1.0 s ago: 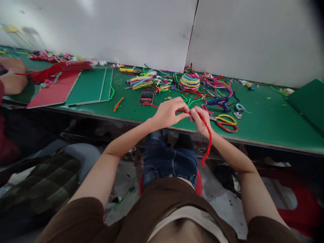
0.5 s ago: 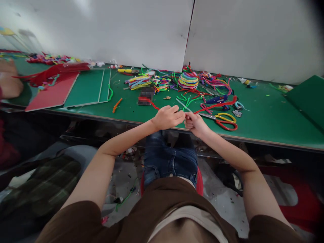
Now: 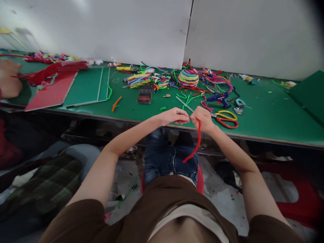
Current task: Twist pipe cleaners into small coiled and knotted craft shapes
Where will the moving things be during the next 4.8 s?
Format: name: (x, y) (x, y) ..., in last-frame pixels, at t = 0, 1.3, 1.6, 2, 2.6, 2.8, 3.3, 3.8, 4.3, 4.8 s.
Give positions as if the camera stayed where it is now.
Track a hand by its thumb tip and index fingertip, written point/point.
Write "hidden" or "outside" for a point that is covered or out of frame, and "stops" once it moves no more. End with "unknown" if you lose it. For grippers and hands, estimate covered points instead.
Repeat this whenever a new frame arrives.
red pipe cleaner: (197, 122) (192, 86) (190, 93) (187, 97) (189, 100) (190, 101) (185, 107) (197, 84) (185, 96) (192, 90)
translucent white glue stick: (186, 105) (200, 104) (201, 57) (192, 66) (200, 70) (204, 72) (202, 82) (198, 115) (194, 79) (196, 98)
left hand: (189, 119)/(189, 122) (182, 102)/(183, 91) (177, 75)/(178, 78) (175, 76)/(174, 76) (179, 75)/(176, 82) (182, 78)/(179, 85) (184, 84)/(183, 84) (185, 107)/(184, 107) (180, 82)/(178, 85) (181, 91)/(179, 91)
right hand: (190, 118)/(191, 121) (194, 78)/(196, 84) (189, 92)/(191, 96) (189, 102)/(189, 103) (190, 104)/(189, 107) (191, 105)/(191, 107) (188, 113)/(186, 113) (198, 81)/(199, 84) (185, 103)/(185, 105) (193, 88)/(194, 93)

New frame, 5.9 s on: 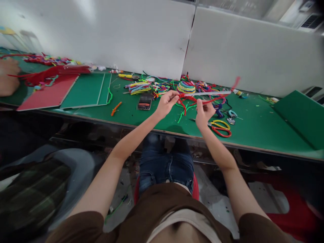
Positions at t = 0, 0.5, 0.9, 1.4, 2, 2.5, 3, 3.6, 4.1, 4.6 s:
red pipe cleaner: (192, 99) (192, 107) (191, 108) (191, 104) (192, 107) (187, 113) (185, 115) (186, 112) (186, 112) (183, 117)
translucent white glue stick: (204, 94) (194, 107) (206, 114) (197, 86) (197, 93) (202, 108) (202, 107) (203, 104) (191, 96) (198, 105)
left hand: (181, 95)/(179, 97) (186, 108)/(185, 109) (187, 108)/(187, 109) (182, 100)/(181, 103) (186, 109)/(183, 107) (183, 117)/(184, 114) (181, 119)/(181, 116) (184, 115)/(183, 112) (186, 116)/(188, 107) (182, 120)/(188, 114)
right hand: (199, 99)/(196, 103) (194, 102)/(195, 107) (197, 103)/(201, 110) (196, 105)/(194, 109) (203, 109)/(193, 100) (192, 111)/(190, 108) (187, 111)/(187, 114) (187, 106)/(188, 111) (192, 108)/(187, 101) (190, 117)/(187, 108)

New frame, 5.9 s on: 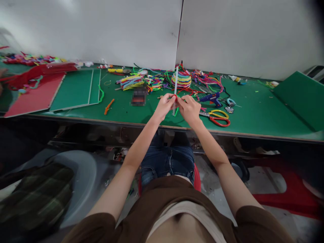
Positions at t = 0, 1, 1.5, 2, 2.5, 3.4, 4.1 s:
red pipe cleaner: (176, 99) (177, 98) (181, 102) (183, 112) (181, 103) (181, 105) (181, 107)
translucent white glue stick: (176, 88) (165, 83) (182, 86) (200, 115) (195, 98) (186, 105) (186, 107)
left hand: (175, 96)/(176, 98) (175, 94)/(174, 95) (176, 101)/(179, 101) (182, 114)/(182, 111) (179, 102)/(181, 98) (179, 106)/(181, 100) (179, 108)/(180, 105)
right hand: (179, 100)/(175, 101) (180, 100)/(179, 101) (185, 104)/(184, 102) (186, 105)/(186, 107) (186, 107)/(187, 110) (182, 106)/(185, 106) (186, 107)/(188, 108)

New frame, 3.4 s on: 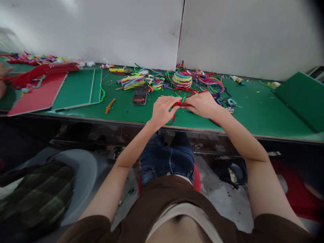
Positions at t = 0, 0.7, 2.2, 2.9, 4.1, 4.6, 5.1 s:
red pipe cleaner: (181, 105) (181, 107) (181, 105) (180, 113) (178, 100) (182, 104) (181, 109)
translucent white glue stick: (186, 105) (186, 107) (185, 105) (186, 113) (180, 101) (186, 104) (186, 109)
left hand: (179, 106)/(181, 99) (180, 108)/(180, 105) (180, 107)/(178, 108) (172, 116)/(177, 114) (179, 112)/(170, 115) (174, 105)/(175, 102) (180, 113)/(176, 106)
right hand: (183, 106)/(185, 106) (186, 106)/(188, 108) (182, 105)/(182, 106) (184, 117)/(185, 120) (182, 106)/(182, 104) (184, 109)/(184, 106) (184, 114)/(182, 110)

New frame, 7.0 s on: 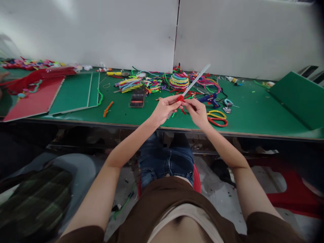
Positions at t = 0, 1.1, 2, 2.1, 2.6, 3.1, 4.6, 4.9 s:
red pipe cleaner: (181, 100) (181, 107) (178, 100) (178, 99) (174, 93) (177, 99) (179, 96) (175, 97)
translucent white glue stick: (191, 85) (185, 96) (178, 100) (177, 100) (160, 80) (174, 111) (179, 104) (169, 90)
left hand: (183, 103)/(184, 97) (182, 105)/(179, 107) (178, 98)/(178, 102) (177, 97)/(178, 100) (173, 94)/(171, 91) (172, 112)/(175, 109) (175, 104)/(173, 101) (175, 97)/(172, 97)
right hand: (184, 103)/(182, 103) (183, 110)/(178, 110) (180, 106)/(179, 107) (182, 104)/(180, 102) (184, 97)/(181, 101) (175, 104)/(177, 103) (176, 100)/(182, 101) (176, 100)/(180, 100)

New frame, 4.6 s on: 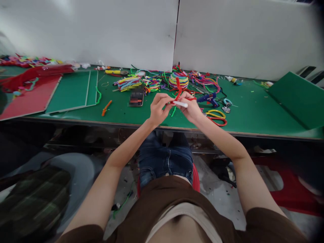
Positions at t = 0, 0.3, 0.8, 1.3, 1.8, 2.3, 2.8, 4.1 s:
red pipe cleaner: (178, 96) (175, 96) (169, 89) (153, 86) (183, 112) (182, 122) (180, 123) (175, 123)
translucent white glue stick: (179, 103) (169, 90) (163, 89) (181, 111) (173, 106) stops
left hand: (174, 103)/(173, 100) (175, 96)/(171, 97) (169, 91)/(169, 89) (155, 89)/(152, 85) (179, 119)/(184, 108) (179, 129)/(184, 123) (178, 128)/(178, 122) (171, 121)/(173, 119)
right hand: (176, 99)/(182, 101) (175, 99)/(180, 99) (172, 102)/(172, 109) (190, 117)/(191, 118) (185, 96)/(183, 104) (177, 110)/(177, 109) (189, 95)/(187, 98) (192, 116)/(194, 110)

